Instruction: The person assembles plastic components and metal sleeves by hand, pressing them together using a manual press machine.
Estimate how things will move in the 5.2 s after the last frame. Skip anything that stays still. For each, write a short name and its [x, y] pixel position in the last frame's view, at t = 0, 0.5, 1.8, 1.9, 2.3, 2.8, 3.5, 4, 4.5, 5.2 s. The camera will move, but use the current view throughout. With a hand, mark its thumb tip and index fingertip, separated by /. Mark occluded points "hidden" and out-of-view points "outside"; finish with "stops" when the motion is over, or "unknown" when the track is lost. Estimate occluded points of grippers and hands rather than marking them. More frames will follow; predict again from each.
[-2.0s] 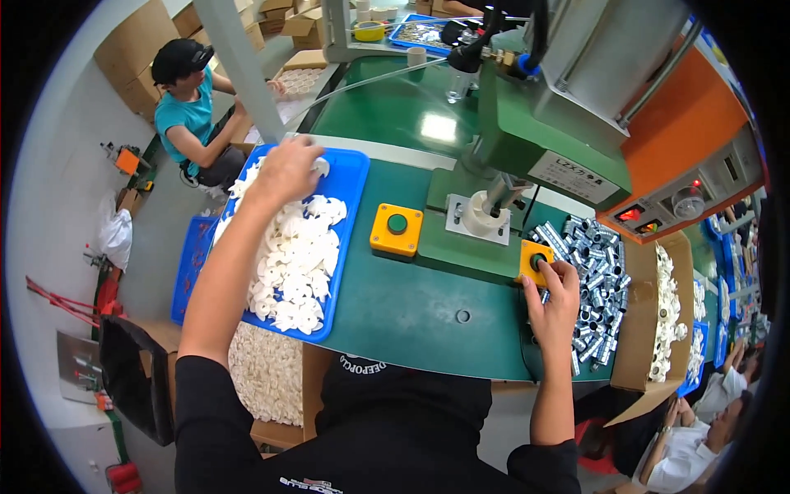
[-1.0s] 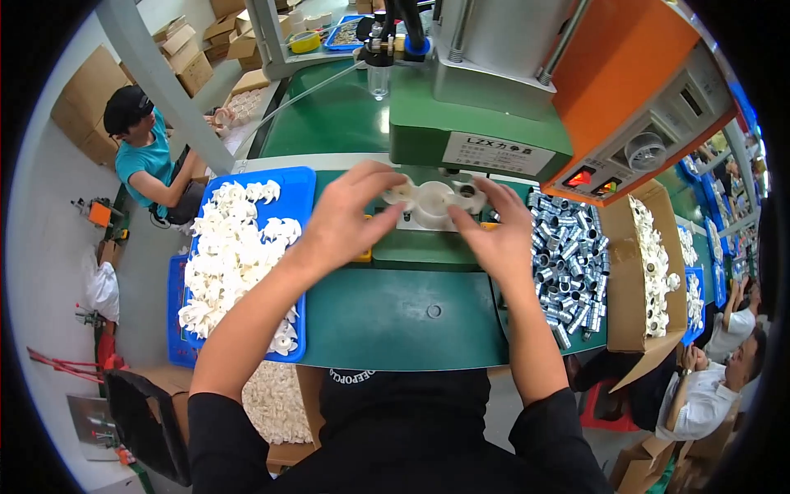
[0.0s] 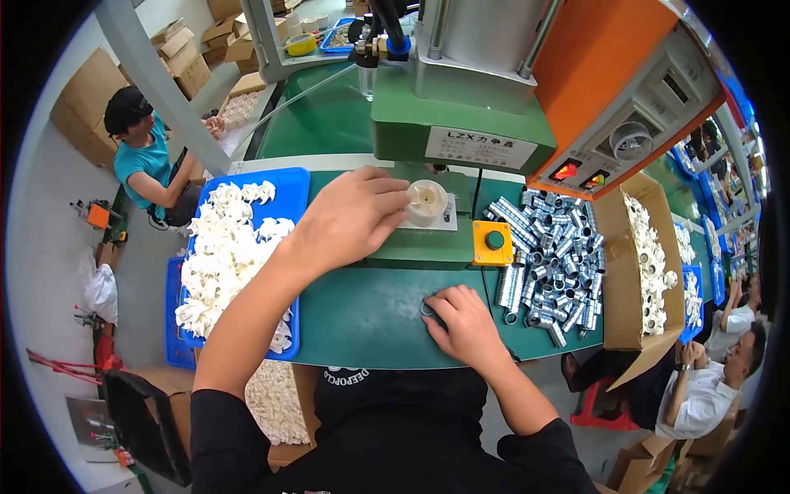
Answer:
white plastic component: [426, 196] [426, 197] [426, 197] [426, 197] [437, 184] [659, 254] hidden hidden hidden hidden
white plastic component: [279, 340] [279, 340] [279, 340] [280, 336] [277, 330] [331, 278] [431, 196] [424, 194] stops
short metal sleeve: [427, 309] [439, 175] hidden hidden hidden hidden hidden hidden hidden hidden
short metal sleeve: hidden hidden hidden hidden hidden hidden [545, 244] [547, 231] [434, 176] [437, 168]
left hand: [396, 217]/[404, 201] [351, 243]/[351, 229] [271, 339]/[275, 315] [277, 362]/[288, 341] [273, 347]/[282, 334] [334, 298]/[328, 266] [428, 211]/[431, 191] [403, 228]/[403, 204] [371, 234]/[368, 217] [372, 247]/[358, 225]
right hand: [428, 321]/[431, 303] [434, 184]/[444, 161] [480, 247]/[490, 221] [455, 228]/[474, 191] [422, 195]/[441, 167] [658, 247]/[677, 240] [541, 251]/[541, 241] [536, 242]/[544, 226] [427, 187]/[447, 164] [440, 302]/[450, 287]

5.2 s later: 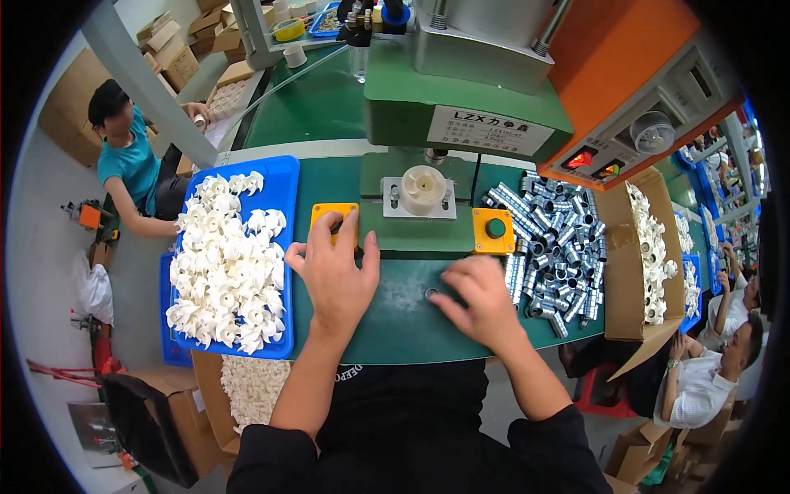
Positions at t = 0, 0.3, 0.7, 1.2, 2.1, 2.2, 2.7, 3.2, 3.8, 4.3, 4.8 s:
white plastic component: [423, 185] [423, 185] [423, 185] [423, 185] [660, 236] hidden hidden hidden hidden hidden hidden
white plastic component: hidden hidden hidden [232, 241] [423, 186] [426, 184] [426, 184] [424, 185] [424, 185] [424, 185] [435, 170]
short metal sleeve: [432, 294] [433, 297] [433, 297] [433, 297] [433, 297] [433, 297] [432, 297] [445, 164] [447, 157] hidden hidden
left hand: [368, 238]/[353, 215] [378, 236]/[363, 219] [298, 250]/[303, 222] [226, 262]/[240, 241] [418, 198]/[415, 167] [420, 196]/[418, 167] [426, 202]/[429, 187] [361, 228]/[359, 213] [350, 254]/[345, 227] [278, 242]/[293, 212] [258, 228]/[264, 217]
right hand: [440, 295]/[451, 279] [496, 238]/[504, 232] [497, 239]/[506, 232] [439, 207]/[460, 170] [652, 223]/[676, 219] [624, 239]/[646, 228] [432, 312]/[440, 289] [436, 179]/[447, 163] [483, 258]/[505, 232] [491, 245]/[508, 224] [411, 191]/[441, 150]

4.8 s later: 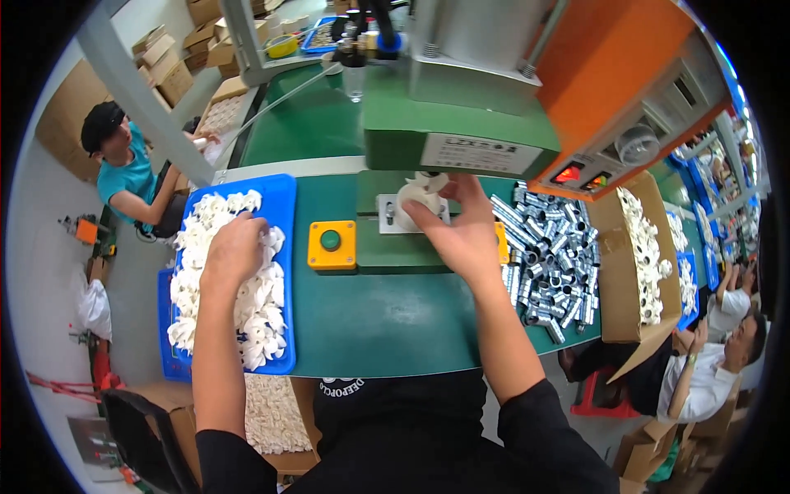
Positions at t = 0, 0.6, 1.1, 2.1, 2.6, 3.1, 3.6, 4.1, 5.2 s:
white plastic component: [427, 185] [566, 226] hidden hidden hidden hidden hidden hidden hidden
white plastic component: [268, 235] [256, 206] [418, 195] [417, 201] [417, 201] [417, 201] [417, 201] [427, 181] hidden
white plastic component: hidden [274, 218] hidden hidden [344, 205] [344, 205] [344, 201] [325, 189] [419, 199]
short metal sleeve: hidden hidden [548, 261] [431, 184] [426, 174] [426, 174] hidden hidden hidden
short metal sleeve: hidden hidden hidden hidden [431, 280] [430, 307] stops
left hand: [255, 246]/[260, 235] [252, 213]/[248, 210] [398, 202]/[402, 192] [360, 209]/[361, 204] [337, 251]/[337, 240] [332, 248]/[335, 239] [344, 205]/[341, 185] [330, 194]/[325, 182] [413, 223]/[427, 200]
right hand: [405, 207]/[432, 166] [547, 226]/[575, 207] [546, 268]/[561, 241] [430, 198]/[437, 176] [428, 294]/[437, 283] [475, 257]/[490, 239] [476, 244]/[487, 231] [408, 199]/[426, 161] [434, 319]/[441, 290]

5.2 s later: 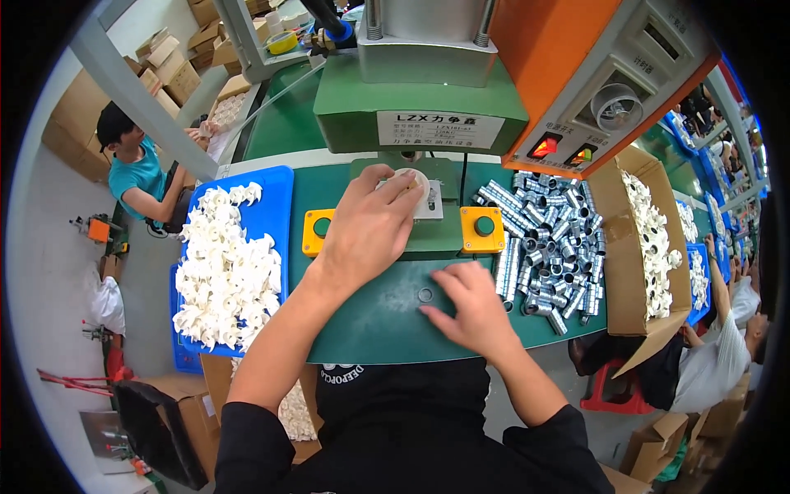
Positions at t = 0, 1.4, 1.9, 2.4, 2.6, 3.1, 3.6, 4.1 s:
white plastic component: [409, 186] [407, 189] [407, 189] [418, 168] [464, 190] [659, 241] hidden hidden
white plastic component: hidden [246, 195] [252, 184] [290, 170] [341, 181] [421, 187] [399, 187] [399, 187]
left hand: [405, 210]/[418, 187] [332, 248]/[335, 228] [252, 201]/[254, 191] [292, 180]/[289, 164] [340, 195]/[343, 169] [415, 198]/[422, 177] [386, 224]/[394, 195] [399, 253]/[407, 226]
right hand: [431, 308]/[436, 278] [480, 239]/[494, 229] [446, 240]/[462, 212] [381, 171]/[398, 146] [443, 199]/[463, 170] [656, 237]/[673, 232] [525, 218]/[536, 210] [528, 209]/[541, 203]

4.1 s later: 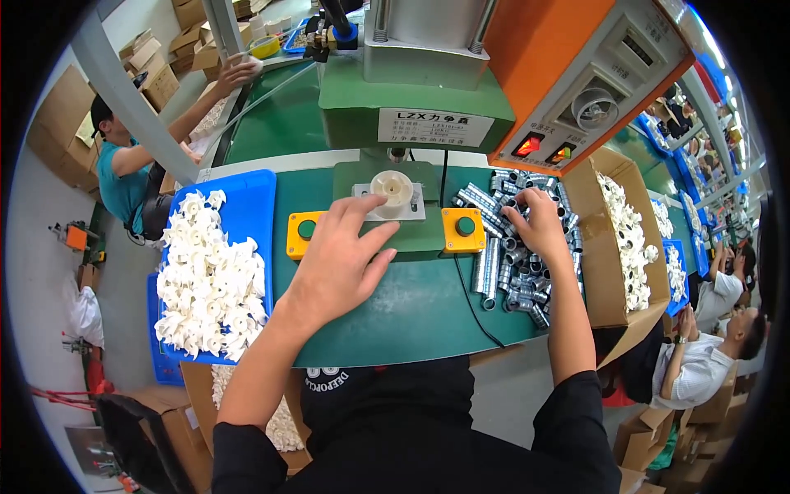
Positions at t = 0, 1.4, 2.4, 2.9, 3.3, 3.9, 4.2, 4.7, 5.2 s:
white plastic component: [391, 189] [391, 189] [391, 189] [391, 189] [391, 189] [553, 199] hidden hidden hidden
white plastic component: hidden hidden hidden hidden [221, 234] [359, 191] [395, 190] stops
short metal sleeve: [517, 207] [406, 163] [413, 158] hidden hidden hidden hidden hidden hidden
short metal sleeve: hidden hidden [408, 298] [408, 298] [408, 298] [408, 298] [408, 298] [408, 300] [434, 211]
left hand: [385, 253]/[392, 226] [343, 255]/[343, 237] [325, 254]/[323, 237] [241, 255]/[232, 243] [225, 244]/[226, 226] [346, 187]/[344, 183] [388, 177]/[386, 176] [407, 174]/[398, 171] [401, 168]/[393, 158]
right hand: [506, 209]/[519, 204] [391, 177]/[403, 163] [456, 249]/[471, 229] [460, 240]/[469, 224] [404, 206]/[423, 164] [532, 186]/[552, 171] [587, 208]/[617, 197] [408, 315]/[405, 292] [427, 224]/[436, 188]

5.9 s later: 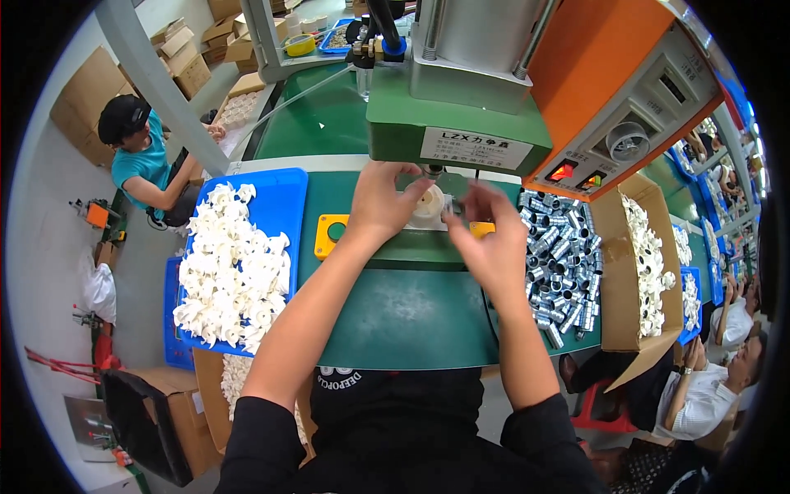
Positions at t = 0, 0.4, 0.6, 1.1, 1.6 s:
short metal sleeve: [454, 207] [432, 309] stops
left hand: [422, 185]/[410, 176] [368, 250]/[353, 229] [372, 267]/[360, 236] [295, 239]/[296, 217] [284, 232]/[292, 213]
right hand: [448, 221]/[464, 198] [442, 308]/[454, 284] [473, 259]/[489, 241] [483, 254]/[495, 241] [431, 212]/[459, 172]

